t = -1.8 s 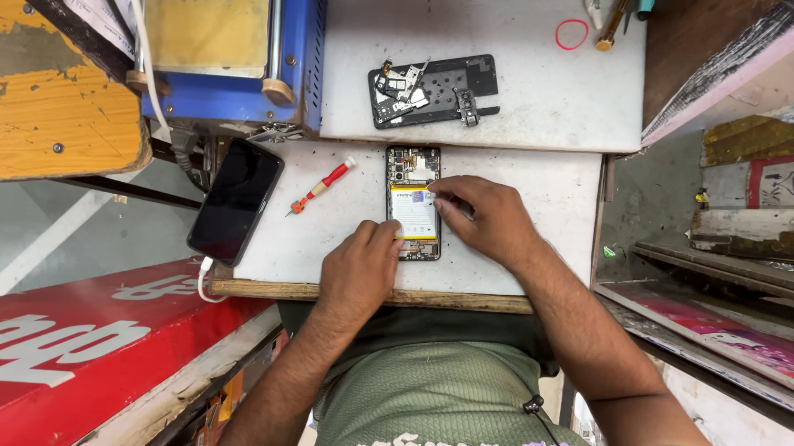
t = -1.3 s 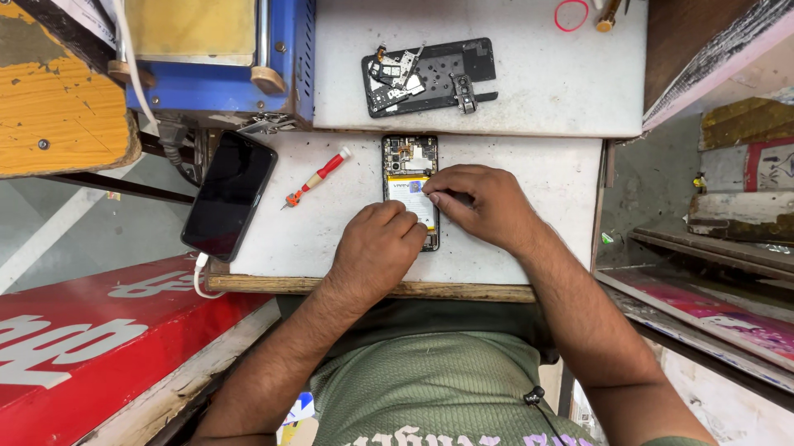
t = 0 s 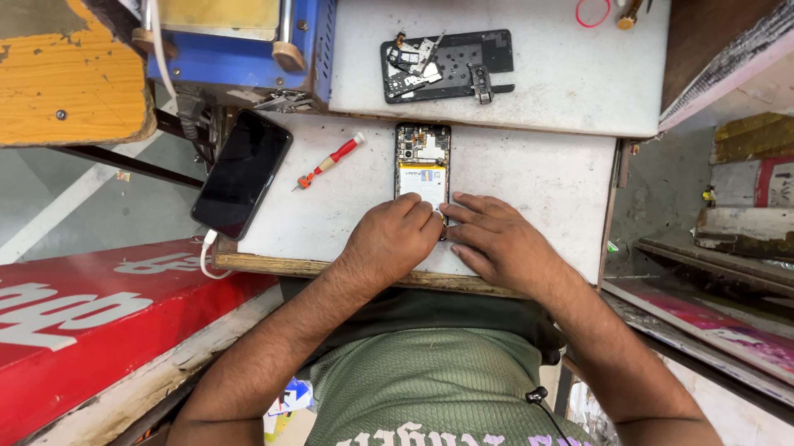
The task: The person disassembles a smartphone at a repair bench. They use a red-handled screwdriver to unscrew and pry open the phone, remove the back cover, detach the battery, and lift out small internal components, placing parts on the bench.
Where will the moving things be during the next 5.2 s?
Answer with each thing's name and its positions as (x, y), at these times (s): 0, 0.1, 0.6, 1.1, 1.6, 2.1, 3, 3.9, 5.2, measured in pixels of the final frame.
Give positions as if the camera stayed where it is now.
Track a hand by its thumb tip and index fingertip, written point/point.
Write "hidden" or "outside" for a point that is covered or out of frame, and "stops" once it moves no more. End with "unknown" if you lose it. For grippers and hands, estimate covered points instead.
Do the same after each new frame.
left hand: (426, 230)/(425, 224) (425, 227)/(427, 219) (427, 230)/(425, 225) (427, 223)/(425, 224) (410, 246)/(408, 226) (420, 245)/(414, 228) (425, 248)/(416, 230) (430, 231)/(413, 227) (416, 232)/(407, 230)
right hand: (457, 253)/(452, 235) (458, 253)/(452, 234) (459, 252)/(453, 235) (458, 250)/(454, 234) (454, 246)/(444, 223) (457, 244)/(452, 231) (444, 224)/(450, 218) (443, 226)/(447, 218) (437, 216)/(442, 208)

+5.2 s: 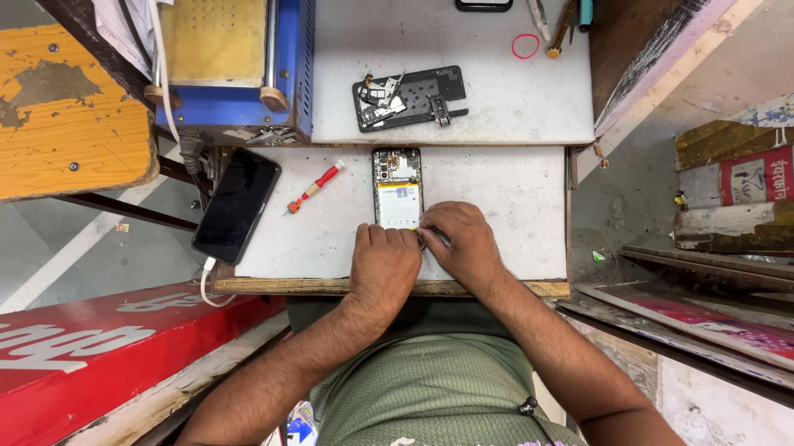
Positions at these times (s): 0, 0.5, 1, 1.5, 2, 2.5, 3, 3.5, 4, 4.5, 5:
small silver circuit module: (414, 237) (414, 237) (414, 237) (414, 237) (414, 237) (414, 237) (414, 237) (416, 229) (418, 221) (420, 214) (426, 212)
left hand: (402, 249)/(394, 247) (407, 261)/(395, 245) (408, 258)/(399, 246) (411, 241)/(394, 240) (401, 238)/(392, 233) (407, 244)/(399, 239) (406, 255)/(408, 235) (422, 247)/(425, 235) (414, 259)/(423, 249) (414, 211)/(418, 193) (411, 216)/(415, 207)
right hand: (419, 232)/(423, 224) (421, 240)/(422, 231) (430, 237)/(425, 226) (428, 236)/(417, 221) (428, 229)/(416, 215) (436, 235)/(423, 228) (426, 236)/(415, 219) (444, 231)/(421, 210) (447, 230)/(420, 209) (431, 230)/(434, 191) (442, 217)/(449, 192)

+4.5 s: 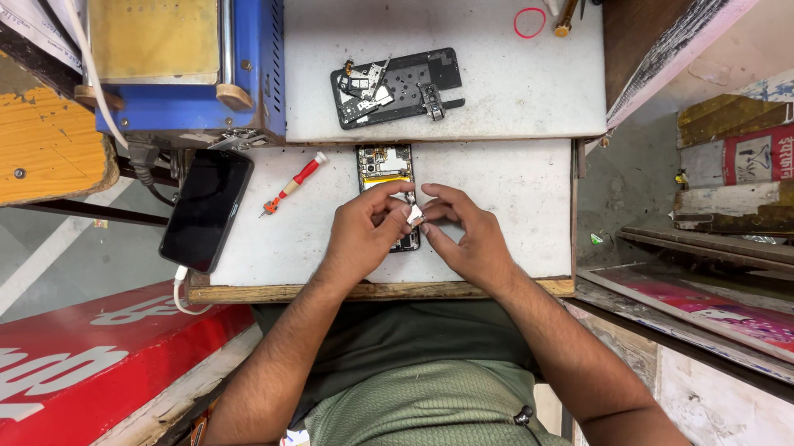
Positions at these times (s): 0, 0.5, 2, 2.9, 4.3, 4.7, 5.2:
opened smartphone with exposed battery: (387, 197) (387, 197) (387, 197) (392, 198) (405, 225) stops
small silver circuit module: (413, 216) (420, 214) (418, 224) (454, 187) stops
left hand: (406, 209)/(411, 189) (404, 216)/(408, 205) (407, 224)/(406, 214) (324, 229)/(323, 218) (358, 228)/(353, 208) (365, 229)/(359, 204) (354, 239)/(346, 216)
right hand: (426, 229)/(428, 187) (437, 215)/(444, 188) (440, 223)/(445, 195) (429, 262)/(422, 235) (438, 262)/(412, 226) (438, 261)/(411, 225) (421, 259)/(407, 224)

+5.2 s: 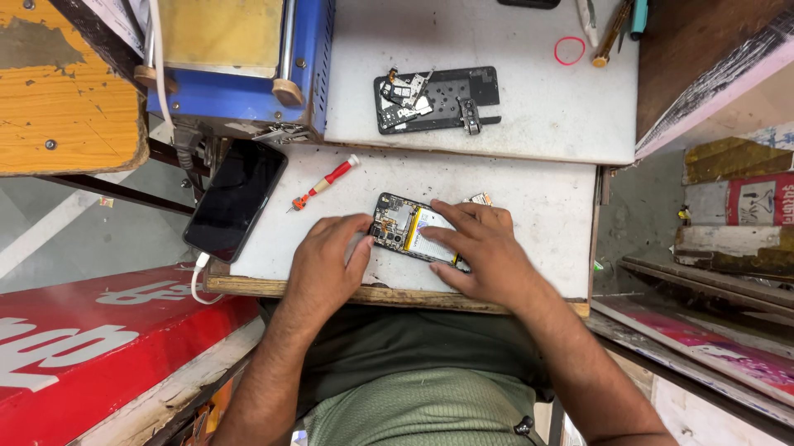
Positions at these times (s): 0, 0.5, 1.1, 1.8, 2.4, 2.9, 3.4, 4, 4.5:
small brown flex cable: hidden hidden hidden hidden (385, 224) (400, 195) (501, 198) stops
left hand: (370, 242)/(365, 218) (373, 241)/(371, 225) (368, 217)/(368, 206) (386, 229)/(380, 218) (388, 225)/(385, 220) (401, 198)/(400, 184) (383, 232)/(385, 219) (390, 227)/(388, 223) (369, 225)/(367, 215)
right hand: (434, 269)/(424, 233) (416, 257)/(419, 205) (473, 244)/(462, 212) (559, 214)/(560, 187) (502, 223)/(503, 212) (502, 210)/(503, 201) (521, 200)/(518, 190) stops

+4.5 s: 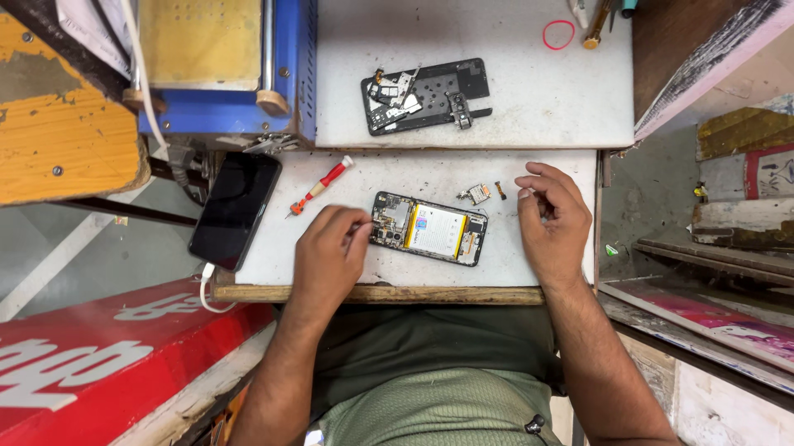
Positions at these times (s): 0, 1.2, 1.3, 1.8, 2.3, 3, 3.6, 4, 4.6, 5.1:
left hand: (370, 227)/(367, 217) (381, 245)/(385, 230) (378, 246)/(383, 234) (382, 241)/(385, 229) (390, 251)/(386, 226) (381, 239)/(379, 234) (472, 212)/(485, 199) (384, 236)/(382, 225) (395, 246)/(397, 233) (389, 240)/(396, 235)
right hand: (523, 191)/(519, 182) (522, 193)/(518, 185) (521, 194)/(517, 185) (515, 195)/(511, 187) (514, 197)/(509, 189) (513, 199)/(508, 189) (519, 195)/(515, 186) (504, 208)/(498, 198) stops

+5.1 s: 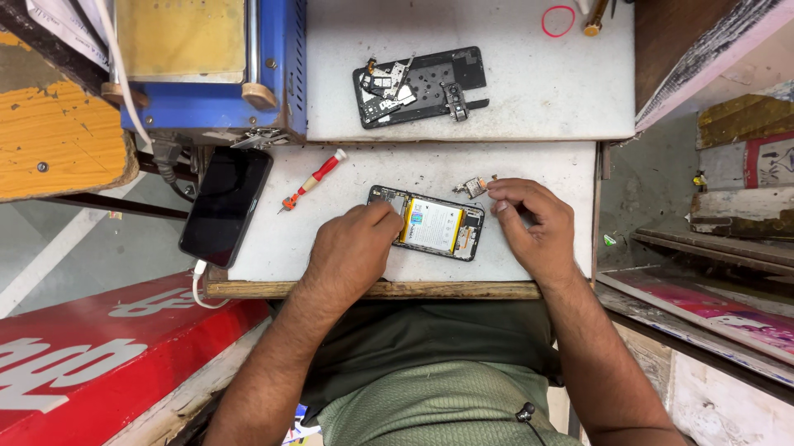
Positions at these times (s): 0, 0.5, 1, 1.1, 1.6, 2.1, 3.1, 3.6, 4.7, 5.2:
opened smartphone with exposed battery: (426, 223) (426, 223) (426, 223) (426, 223) (426, 223) (420, 218) (402, 218) (399, 218) (395, 221) (393, 222)
left hand: (385, 234)/(392, 228) (394, 233)/(392, 226) (404, 227)/(403, 224) (442, 225)/(440, 224) (406, 221)/(409, 209) (421, 271)/(412, 250) (385, 256)/(399, 208) (402, 204)/(403, 189) (409, 191)/(411, 178) (417, 197)/(420, 189)
right hand: (500, 202)/(493, 193) (499, 203)/(493, 195) (495, 204)/(490, 194) (500, 204)/(495, 194) (494, 209)/(487, 199) (483, 206)/(480, 195) (474, 209)/(470, 201) (456, 217)/(452, 205) stops

